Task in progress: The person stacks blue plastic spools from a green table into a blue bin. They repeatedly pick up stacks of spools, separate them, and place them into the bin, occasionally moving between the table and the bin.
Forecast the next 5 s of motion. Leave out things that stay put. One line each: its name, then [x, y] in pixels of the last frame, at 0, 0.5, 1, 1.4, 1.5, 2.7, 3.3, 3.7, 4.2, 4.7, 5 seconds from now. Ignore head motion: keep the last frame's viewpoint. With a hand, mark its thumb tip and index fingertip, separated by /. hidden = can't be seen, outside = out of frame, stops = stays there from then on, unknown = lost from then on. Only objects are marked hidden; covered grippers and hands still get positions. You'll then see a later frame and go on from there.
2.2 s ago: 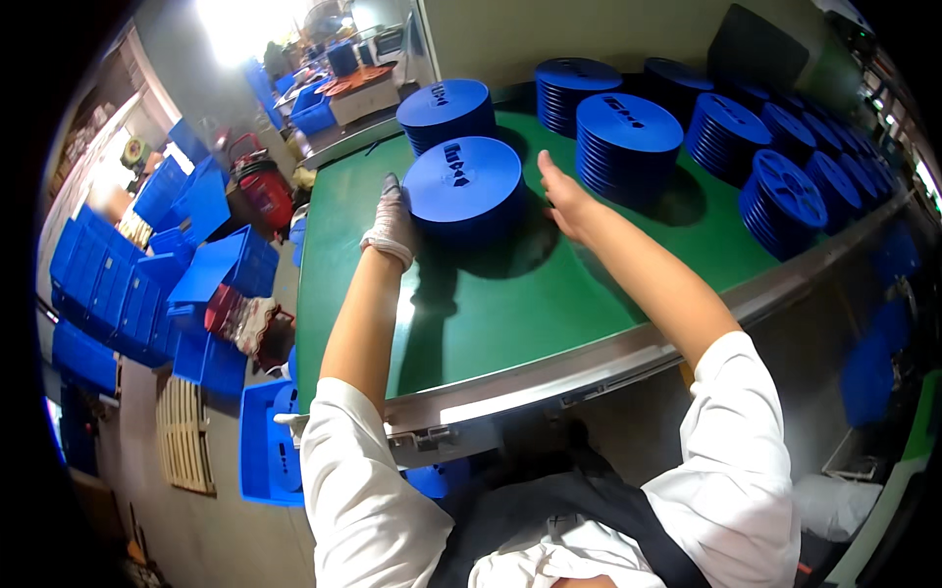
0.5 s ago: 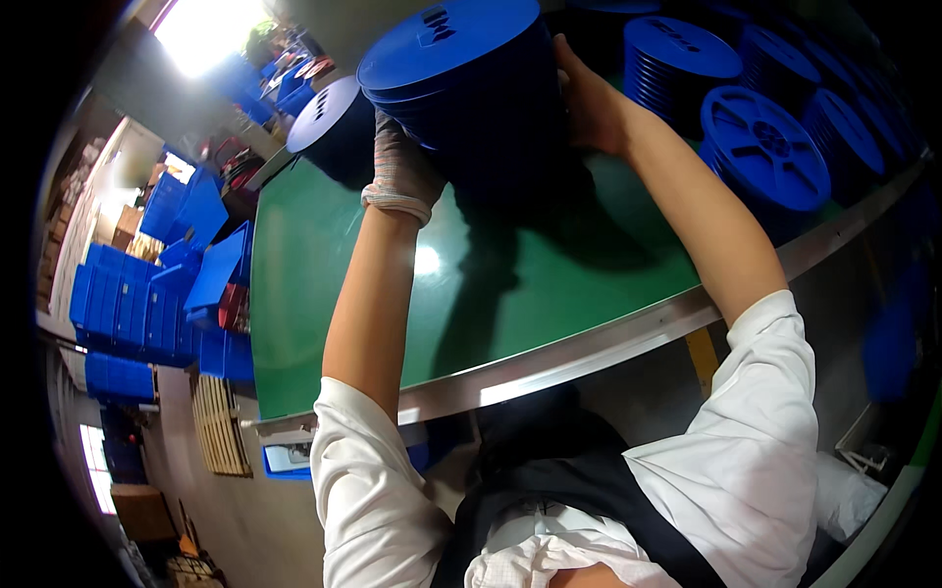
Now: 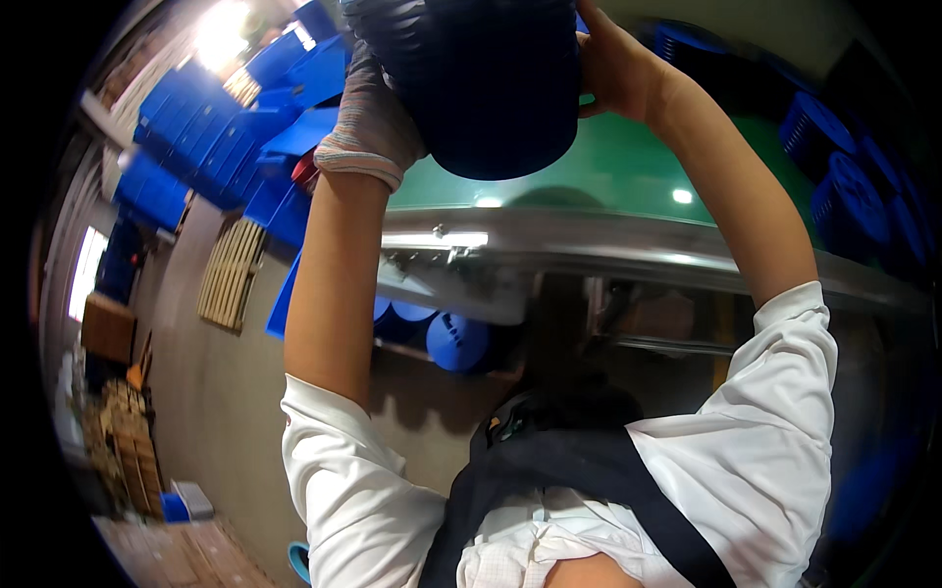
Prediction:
stack of blue plastic spools: [468, 29] [203, 291] [249, 322] [303, 230] [329, 209] [475, 216] [469, 213] [442, 189] [442, 189] hidden hidden
stack of blue plastic spools: [493, 121] [253, 353] [296, 342] hidden hidden hidden hidden [426, 206] hidden hidden hidden
left hand: [427, 114]/[416, 68] [171, 342]/[187, 310] [228, 351]/[242, 334] [276, 256]/[290, 249] [300, 232]/[311, 227] [447, 209]/[456, 211] [437, 207]/[451, 211] [410, 224]/[412, 208] [339, 264]/[351, 262] [325, 209]/[323, 176] [398, 145]/[407, 117]
right hand: outside/[505, 42] [216, 255]/[237, 274] [274, 282]/[273, 295] [323, 197]/[330, 208] [356, 181]/[359, 195] [508, 195]/[498, 207] [506, 197]/[497, 207] [468, 206]/[475, 203] [381, 378]/[388, 368] [545, 456]/[551, 446] [579, 416]/[580, 397]

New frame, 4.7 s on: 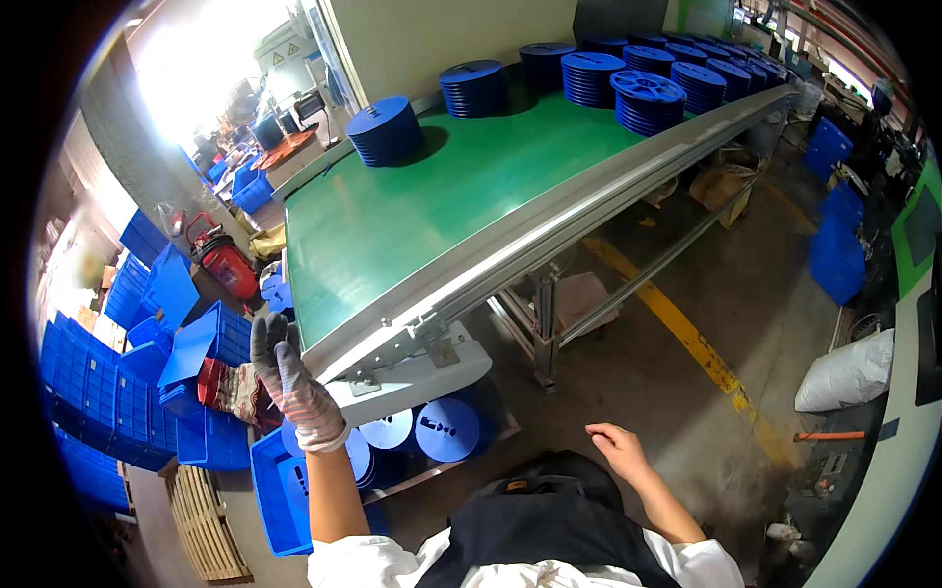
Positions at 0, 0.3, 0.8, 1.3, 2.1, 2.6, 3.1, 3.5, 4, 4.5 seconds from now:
stack of blue plastic spools: [474, 88] [474, 88] [474, 88] [476, 89] [469, 77] [389, 81] [379, 98] [394, 88] stops
stack of blue plastic spools: [384, 131] [384, 131] [384, 131] [384, 131] [384, 131] [384, 131] [393, 137] [408, 107] stops
single blue plastic spool: hidden hidden hidden hidden hidden [478, 82] [469, 97] [475, 135] [476, 146] [476, 146]
left hand: [278, 350]/[260, 322] [316, 258]/[308, 236] [424, 117]/[418, 112] [441, 83]/[443, 89] [426, 80]/[423, 89] [326, 107]/[335, 109] [339, 132]/[329, 116] [318, 140]/[318, 126] [304, 136]/[305, 144] [330, 157]/[320, 141]
right hand: [594, 437]/[590, 429] [589, 379]/[576, 369] [542, 55]/[528, 59] [488, 58]/[494, 71] [478, 65]/[475, 70] [384, 65]/[378, 80] [460, 125]/[454, 103] [468, 162]/[463, 153] [489, 117]/[477, 103] [407, 52]/[403, 49]

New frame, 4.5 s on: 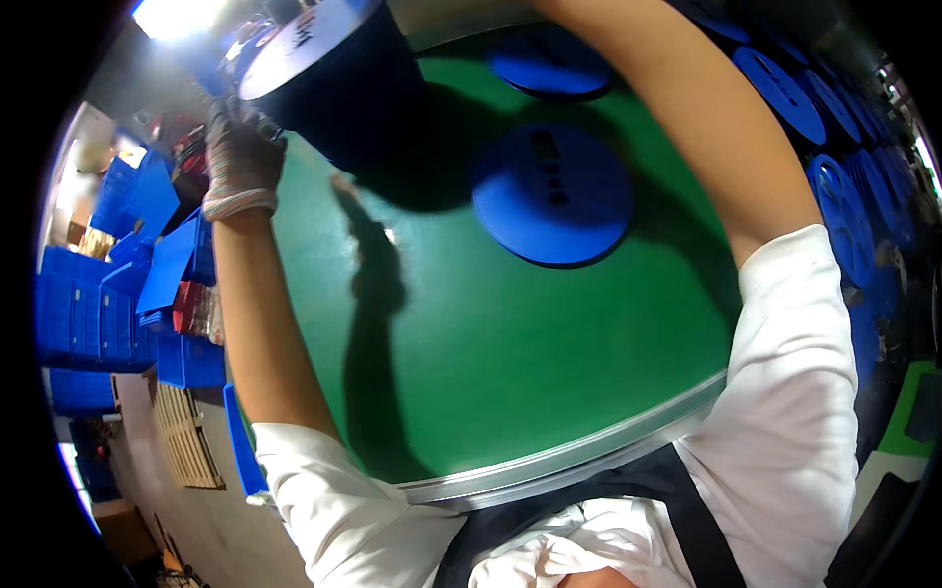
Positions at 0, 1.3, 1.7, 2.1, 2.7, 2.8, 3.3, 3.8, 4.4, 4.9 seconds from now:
stack of blue plastic spools: [321, 66] [268, 78] [99, 446] hidden outside [231, 587] [172, 440] [237, 294] [312, 282] [312, 291]
stack of blue plastic spools: [361, 126] [314, 179] outside hidden outside outside hidden hidden hidden hidden
left hand: [266, 133]/[252, 102] [219, 113]/[280, 83] [68, 371]/[114, 257] unknown
right hand: outside outside/[342, 53] [78, 185]/[171, 205] unknown

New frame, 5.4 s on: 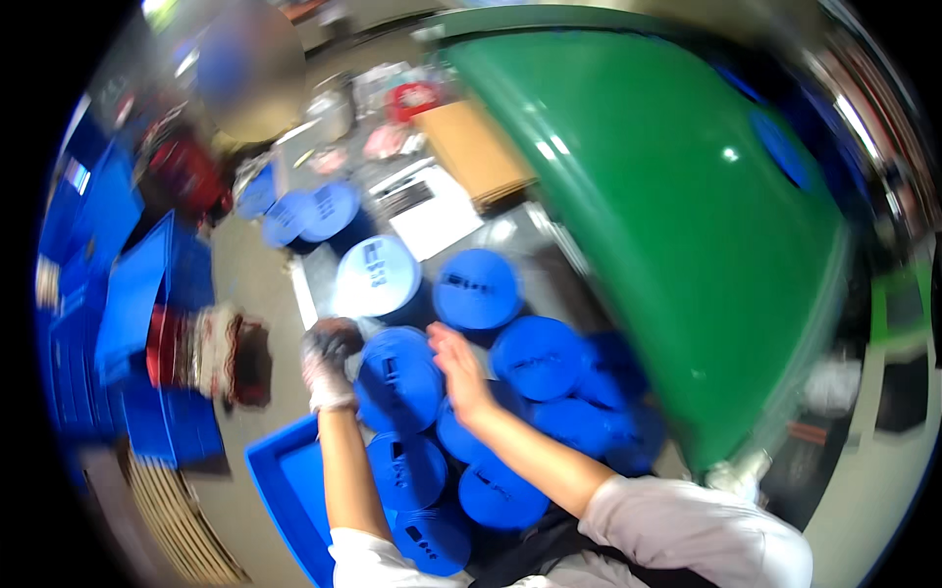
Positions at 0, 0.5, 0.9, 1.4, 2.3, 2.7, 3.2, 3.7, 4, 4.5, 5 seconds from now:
single blue plastic spool: [780, 147] [780, 147] [780, 147] [763, 138] [769, 80] stops
left hand: [319, 345]/[323, 330] [706, 462]/[690, 393] [718, 498]/[685, 450] [806, 448]/[765, 440] [758, 416]/[743, 423] [769, 407]/[739, 416] [767, 423]/[724, 447] [833, 110]/[809, 81] [771, 56]/[756, 47] [756, 41]/[739, 35] [782, 34]/[771, 35]
right hand: [444, 340]/[432, 328] [574, 542]/[552, 539] [842, 403]/[819, 401] [772, 178]/[761, 146] [742, 57]/[746, 48] [761, 64]/[755, 42] [798, 61]/[798, 43] [801, 59]/[791, 50] [766, 44]/[754, 46] [763, 47]/[754, 50] [774, 42]/[766, 42]

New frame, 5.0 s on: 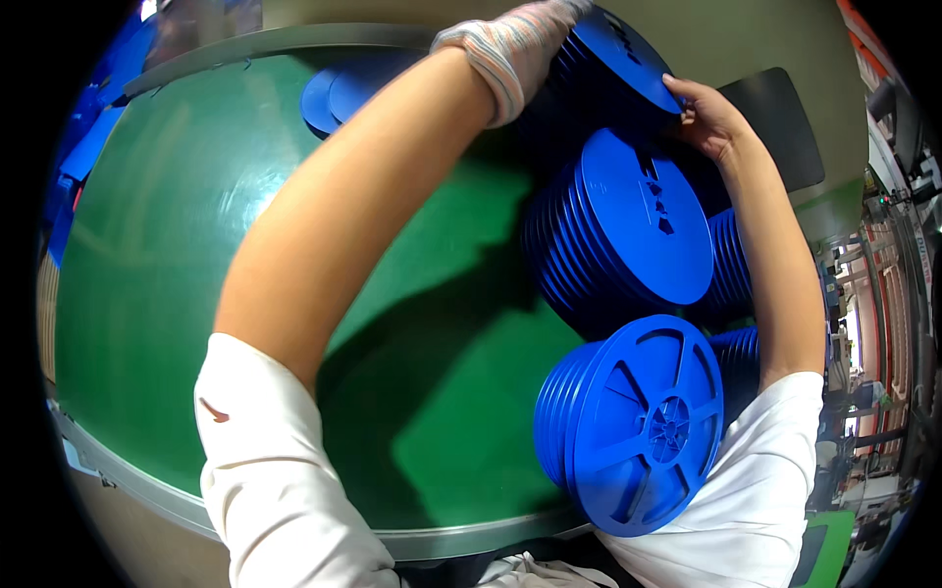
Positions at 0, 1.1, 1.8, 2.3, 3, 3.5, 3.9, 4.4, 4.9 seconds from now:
short stack of blue plastic spools: [621, 66] [482, 5] [353, 92] [349, 81] [199, 48] hidden hidden outside outside
left hand: outside/[609, 27] outside [533, 68]/[512, 27] [370, 142]/[402, 62] [312, 26]/outside unknown
right hand: [663, 73]/[653, 82] outside/[530, 7] [651, 70]/[640, 90] [763, 139]/[743, 96] [892, 368]/[894, 327] [867, 389]/[858, 358] [698, 567]/[700, 535] outside outside

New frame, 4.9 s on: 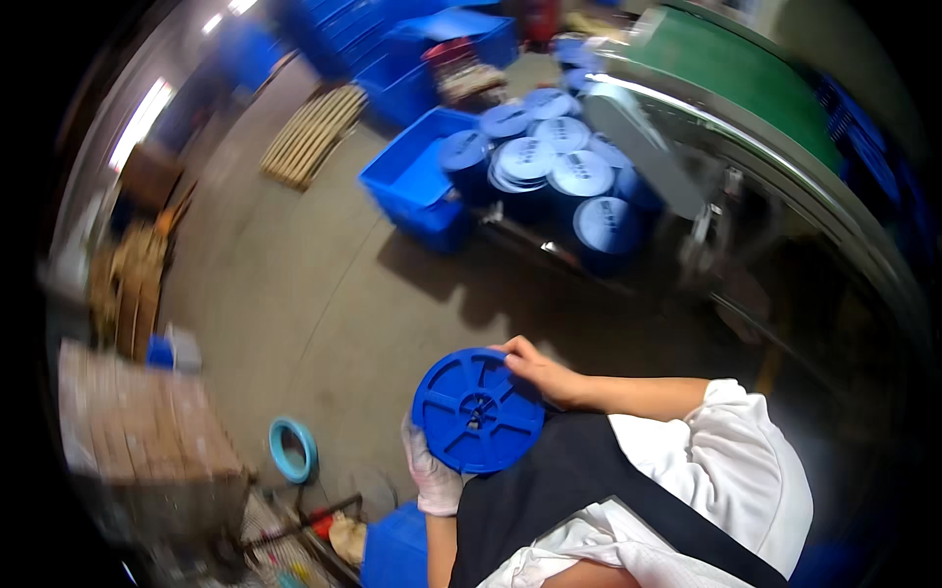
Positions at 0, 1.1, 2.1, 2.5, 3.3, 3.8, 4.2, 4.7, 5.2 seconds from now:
short stack of blue plastic spools: [478, 410] [276, 221] [310, 90] [344, 55] [415, 17] [438, 10] [458, 3] outside outside
blue plastic spools: hidden [298, 194] [331, 60] [361, 51] [428, 18] [458, 12] [470, 1] [517, 15] [560, 18]
left hand: [414, 426]/[419, 400] [246, 226]/[256, 228] [293, 89]/[300, 92] [331, 52]/[339, 54] [406, 10]/[416, 10] [430, 1]/[439, 4] outside/[460, 0] outside outside
right hand: [504, 356]/[494, 358] [309, 178]/[301, 186] [331, 61]/[324, 68] [365, 47]/[364, 49] [437, 16]/[434, 14] [465, 10]/[463, 7] outside/[477, 0] [528, 12]/[527, 14] [561, 19]/[557, 15]

